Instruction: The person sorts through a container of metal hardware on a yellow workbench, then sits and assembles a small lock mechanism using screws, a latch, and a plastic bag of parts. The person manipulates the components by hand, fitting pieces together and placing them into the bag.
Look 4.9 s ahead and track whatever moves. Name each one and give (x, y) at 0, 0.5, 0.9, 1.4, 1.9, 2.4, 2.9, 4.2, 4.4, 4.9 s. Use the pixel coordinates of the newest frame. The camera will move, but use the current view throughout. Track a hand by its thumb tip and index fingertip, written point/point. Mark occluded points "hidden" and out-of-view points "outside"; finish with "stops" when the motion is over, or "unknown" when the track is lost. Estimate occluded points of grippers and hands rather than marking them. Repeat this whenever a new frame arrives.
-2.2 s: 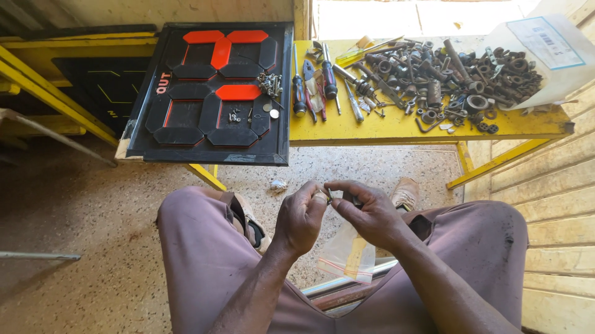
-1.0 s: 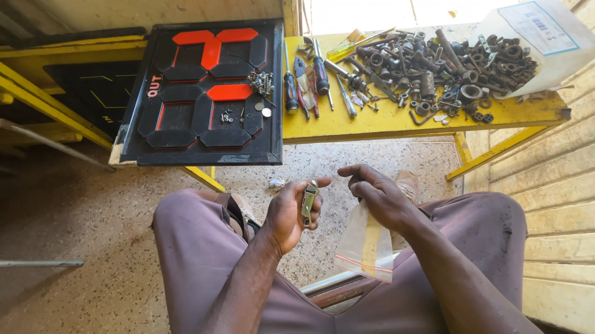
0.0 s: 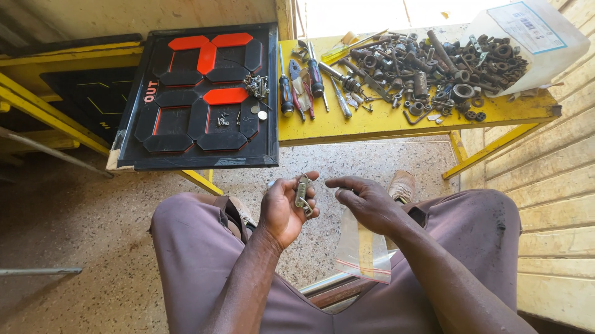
metal toggle latch: (303, 195) (313, 194) (316, 193) (315, 191) (313, 190) (316, 188) stops
clear plastic zip bag: (363, 248) (364, 243) (358, 241) (360, 241) (357, 237) (355, 242) (361, 242) (367, 242) (368, 243) (362, 244)
left hand: (296, 178)/(316, 173) (310, 186)/(316, 172) (307, 190)/(316, 171) (314, 187)/(315, 171) stops
right hand: (338, 191)/(325, 183) (339, 186)/(334, 174) (340, 187)/(329, 169) (338, 186)/(333, 170) (344, 183)/(338, 163) (342, 182)/(334, 173) (336, 189)/(332, 173) stops

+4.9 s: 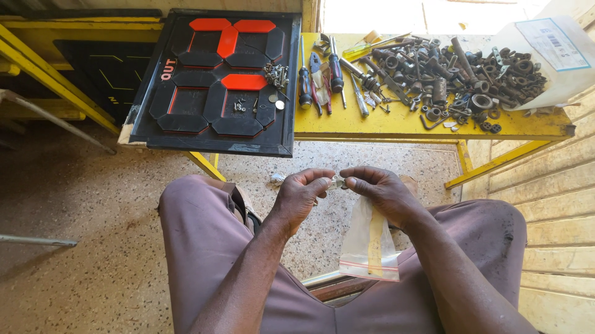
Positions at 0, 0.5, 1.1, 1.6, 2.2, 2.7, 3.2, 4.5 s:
metal toggle latch: (333, 182) (335, 181) (332, 180) (331, 179) (331, 179) (331, 179) (329, 180) (323, 205)
clear plastic zip bag: (370, 242) (372, 242) (363, 240) (360, 237) (357, 236) (356, 237) (354, 236) (350, 243)
left hand: (329, 182)/(334, 173) (332, 183)/(334, 172) (327, 181)/(330, 171) (327, 180)/(324, 163) (327, 180)/(328, 170) (327, 180)/(327, 166) (327, 179)/(329, 170) (324, 186)/(324, 192)
right hand: (347, 179)/(342, 171) (350, 180)/(346, 170) (346, 183)/(347, 169) (342, 182)/(339, 162) (342, 179)/(339, 160) (340, 181)/(340, 162) (340, 180)/(338, 161) (337, 187)/(334, 176)

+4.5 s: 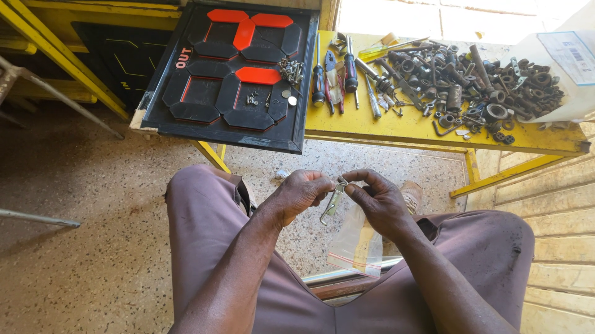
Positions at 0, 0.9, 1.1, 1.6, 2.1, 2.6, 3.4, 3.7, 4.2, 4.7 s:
metal toggle latch: (331, 203) (336, 203) (337, 204) (340, 203) (340, 200) (338, 200) (342, 199) stops

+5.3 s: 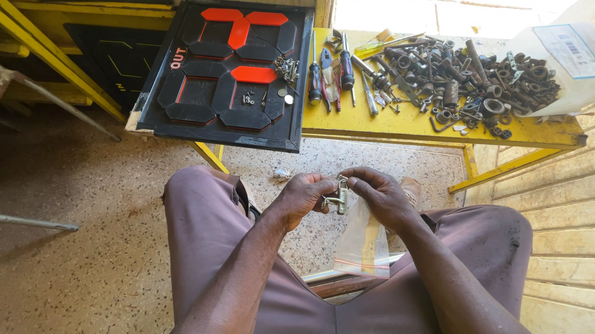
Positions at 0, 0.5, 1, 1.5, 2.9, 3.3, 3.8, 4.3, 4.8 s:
metal toggle latch: (341, 197) (348, 190) (355, 176) (381, 155) (384, 161) (384, 159) (382, 160) (377, 160) (363, 167)
small metal catch plate: (342, 179) (347, 174) (359, 163) (390, 140) (392, 145) (392, 143) (392, 144) (390, 145) (373, 156)
clear plastic zip bag: (363, 242) (356, 242) (340, 226) (353, 205) (346, 180) (354, 184) (342, 204) (349, 181) (343, 201)
left hand: (337, 188)/(337, 189) (333, 179)/(339, 174) (348, 192)/(340, 189) (340, 203)/(345, 183) (348, 189)/(340, 171) (340, 180)/(348, 177) (348, 180)/(337, 181) (344, 190)/(341, 190) (352, 185)/(342, 177)
right hand: (349, 181)/(342, 174) (352, 173)/(350, 167) (365, 165)/(361, 161) (399, 144)/(395, 139) (403, 148)/(397, 140) (402, 148)/(396, 140) (402, 148)/(398, 140) (396, 150)/(395, 143) (378, 158)/(380, 149)

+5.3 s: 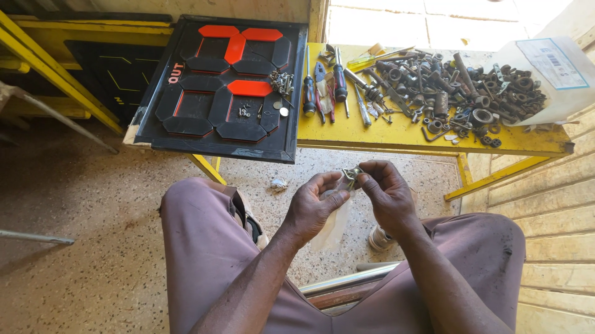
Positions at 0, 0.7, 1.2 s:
metal toggle latch: (346, 184) (347, 200) (352, 213)
clear plastic zip bag: (332, 220) (333, 228) (330, 233)
left hand: (347, 193)/(339, 175) (345, 192)/(349, 176) (350, 196)/(349, 191)
right hand: (361, 176)/(361, 165) (361, 185)/(355, 174) (363, 201)/(349, 197)

